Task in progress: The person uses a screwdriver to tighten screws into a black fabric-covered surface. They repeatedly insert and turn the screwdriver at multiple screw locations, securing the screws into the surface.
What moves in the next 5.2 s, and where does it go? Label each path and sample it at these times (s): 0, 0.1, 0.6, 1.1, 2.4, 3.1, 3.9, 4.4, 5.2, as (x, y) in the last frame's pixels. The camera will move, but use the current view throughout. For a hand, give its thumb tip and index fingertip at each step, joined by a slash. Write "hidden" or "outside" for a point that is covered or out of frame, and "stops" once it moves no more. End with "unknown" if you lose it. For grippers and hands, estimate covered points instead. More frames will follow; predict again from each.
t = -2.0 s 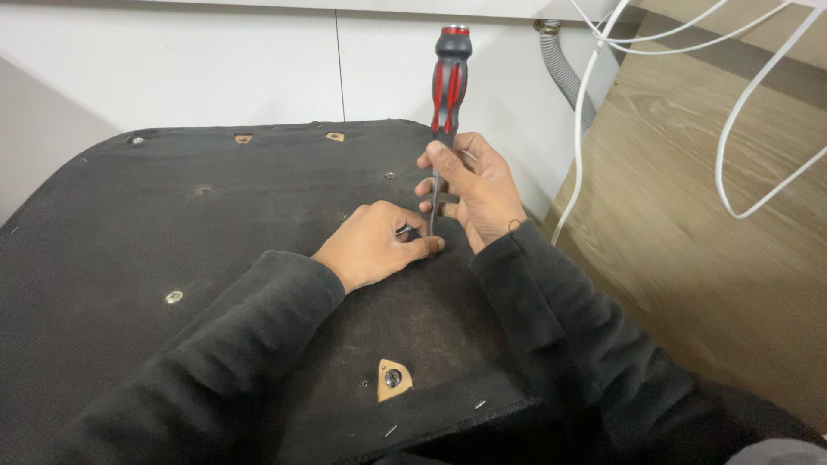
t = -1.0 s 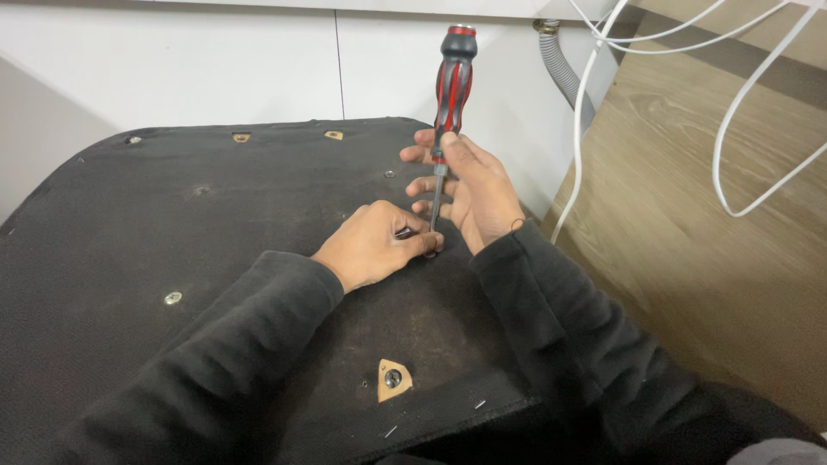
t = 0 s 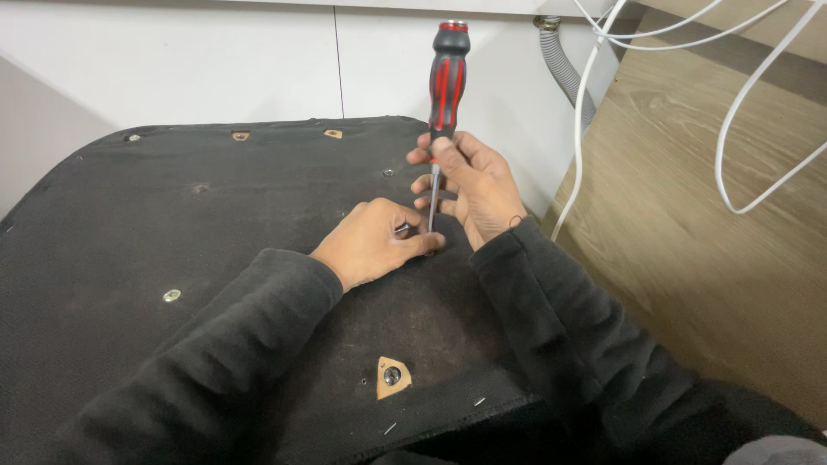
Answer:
right hand: (438, 141)/(423, 143) (428, 146)/(434, 148) (434, 145)/(425, 148) (441, 146)/(419, 144) (452, 133)/(425, 143) (432, 137)/(424, 150) (457, 133)/(421, 142) (435, 136)/(432, 149) (451, 129)/(422, 144)

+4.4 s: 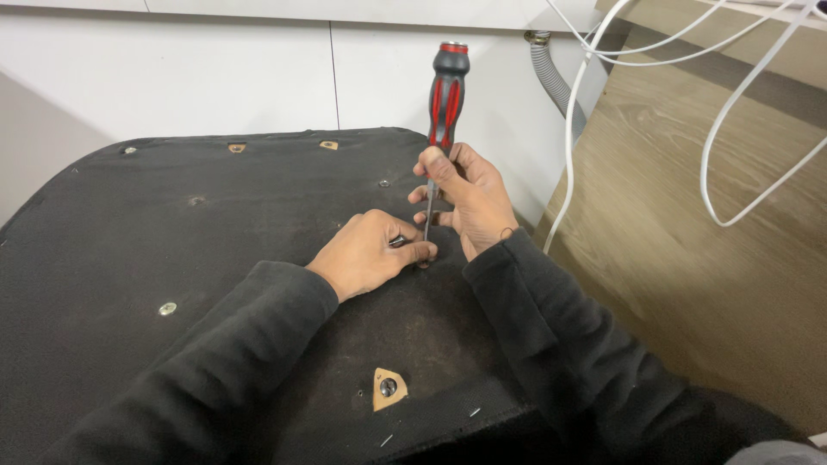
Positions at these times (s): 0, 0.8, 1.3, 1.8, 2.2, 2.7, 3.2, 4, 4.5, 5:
red and black screwdriver: (441, 134) (443, 133) (439, 132) (445, 132) (447, 132) (468, 134) (475, 136) (453, 132) (432, 130) (401, 119)
small metal screw: (424, 265) (423, 264) (424, 265) (423, 264) (428, 263) (444, 266) (453, 270) (448, 266) (430, 261) hidden
left hand: (434, 252)/(426, 263) (426, 254)/(423, 263) (433, 252)/(428, 263) (430, 253)/(425, 261) (433, 251)/(426, 251) (451, 253)/(440, 264) (461, 259)/(453, 259) (449, 259)/(447, 262) (437, 253)/(426, 256) (308, 217)/(309, 226)
right hand: (430, 150)/(428, 162) (446, 143)/(418, 157) (443, 147)/(420, 163) (443, 151)/(422, 163) (436, 155)/(422, 157) (465, 153)/(443, 159) (477, 154)/(450, 167) (453, 160)/(432, 162) (428, 155)/(414, 155) (397, 131)/(377, 139)

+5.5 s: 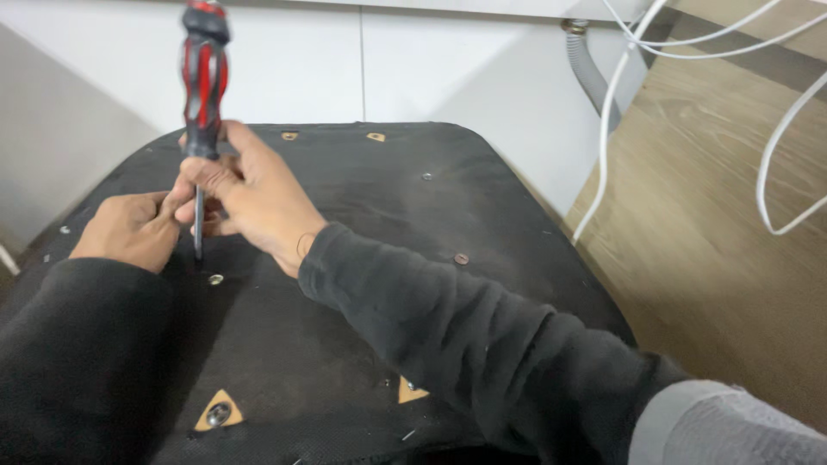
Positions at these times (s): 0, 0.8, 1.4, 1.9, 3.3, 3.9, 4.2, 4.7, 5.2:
red and black screwdriver: (203, 119) (194, 113) (186, 124) (177, 123) (176, 118) (184, 123) (161, 125) (164, 128) (171, 122)
small metal screw: (216, 279) (216, 279) (230, 267) (224, 265) stops
left hand: (183, 190)/(183, 208) (177, 218)/(174, 226) (218, 245)/(216, 239) (212, 246)/(206, 244) (218, 251)/(215, 249) (218, 247)/(209, 249) (216, 250)/(210, 250) (224, 255)/(208, 263) (227, 251)/(213, 254)
right hand: (190, 163)/(186, 145) (193, 167)/(178, 134) (187, 145)/(166, 151) (184, 147)/(171, 147) (195, 147)/(180, 141) (182, 160)/(188, 138) (173, 162)/(170, 137) (173, 145)/(159, 132) (179, 171)/(190, 140)

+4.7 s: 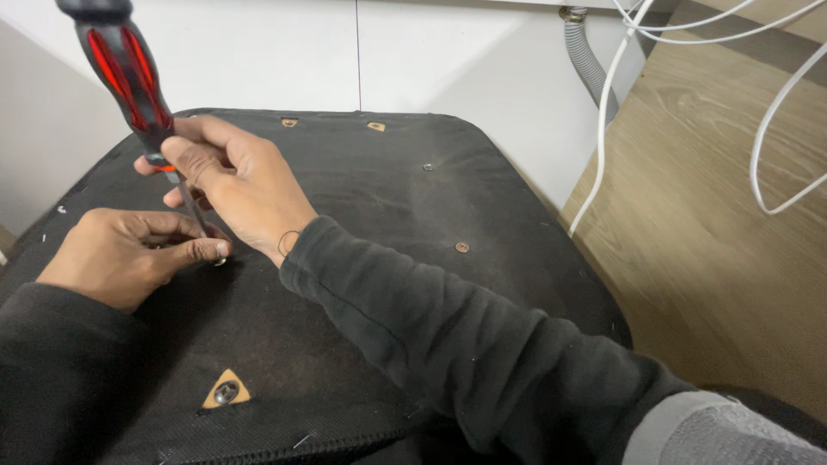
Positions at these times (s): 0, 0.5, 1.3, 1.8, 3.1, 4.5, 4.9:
left hand: (218, 253)/(205, 259) (220, 248)/(209, 251) (223, 252)/(206, 255) (217, 254)/(196, 254) (218, 251)/(201, 247) (224, 252)/(192, 244) (220, 254)/(195, 251)
right hand: (152, 139)/(154, 125) (165, 165)/(187, 135) (159, 143)/(163, 127) (159, 174)/(189, 130) (153, 163)/(176, 119) (151, 178)/(180, 136) (145, 166)/(179, 133)

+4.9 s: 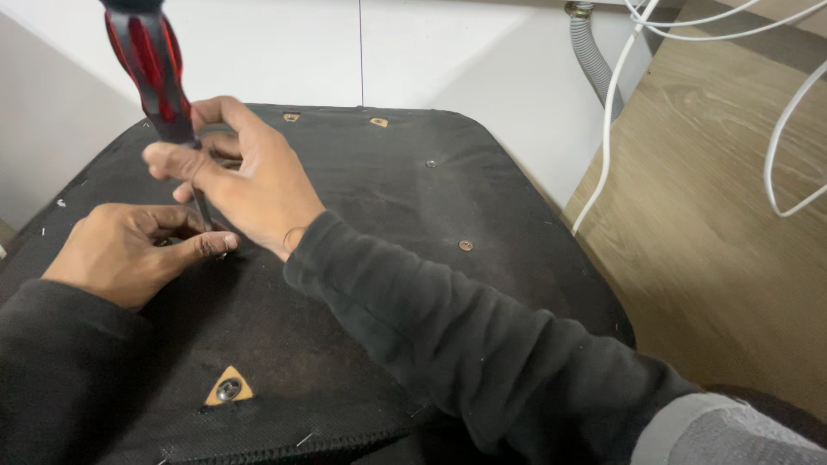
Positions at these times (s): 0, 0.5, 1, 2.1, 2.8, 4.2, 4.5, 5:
left hand: (223, 250)/(198, 247) (226, 247)/(195, 245) (223, 252)/(200, 251) (228, 251)/(197, 252) (224, 254)/(198, 254) (215, 241)/(204, 239) (216, 237)/(209, 238) (213, 240)/(207, 232)
right hand: (149, 160)/(183, 127) (162, 148)/(190, 112) (155, 133)/(157, 118) (146, 153)/(157, 136) (157, 157)/(168, 129) (163, 181)/(179, 165) (177, 184)/(181, 161) (174, 189)/(182, 165)

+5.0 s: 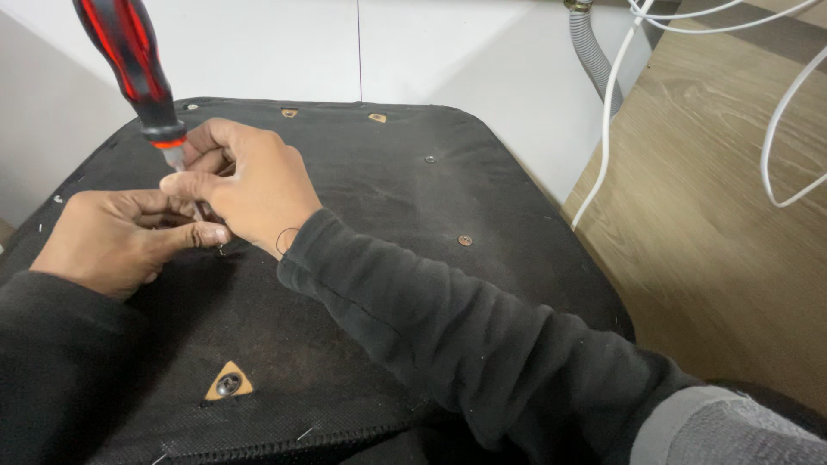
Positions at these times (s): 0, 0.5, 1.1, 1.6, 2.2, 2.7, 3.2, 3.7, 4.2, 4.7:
red and black screwdriver: (155, 106) (167, 105) (178, 105) (169, 102) (157, 104) (185, 103) (217, 100) (161, 112) (164, 104) (160, 102)
left hand: (212, 236)/(205, 227) (215, 235)/(208, 227) (214, 235)/(208, 235) (222, 243)/(200, 248) (214, 250)/(191, 247) (218, 253)/(192, 245) (214, 237)/(207, 235) (204, 245)/(205, 244) (212, 243)/(212, 233) (211, 249)/(199, 245)
right hand: (171, 184)/(179, 160) (171, 182)/(178, 164) (173, 182)/(177, 159) (174, 178)/(185, 155) (174, 174)/(176, 158) (174, 172)/(176, 156) (182, 186)/(192, 175) (180, 197)/(180, 179) (188, 183)/(169, 167) (175, 184)/(188, 148)

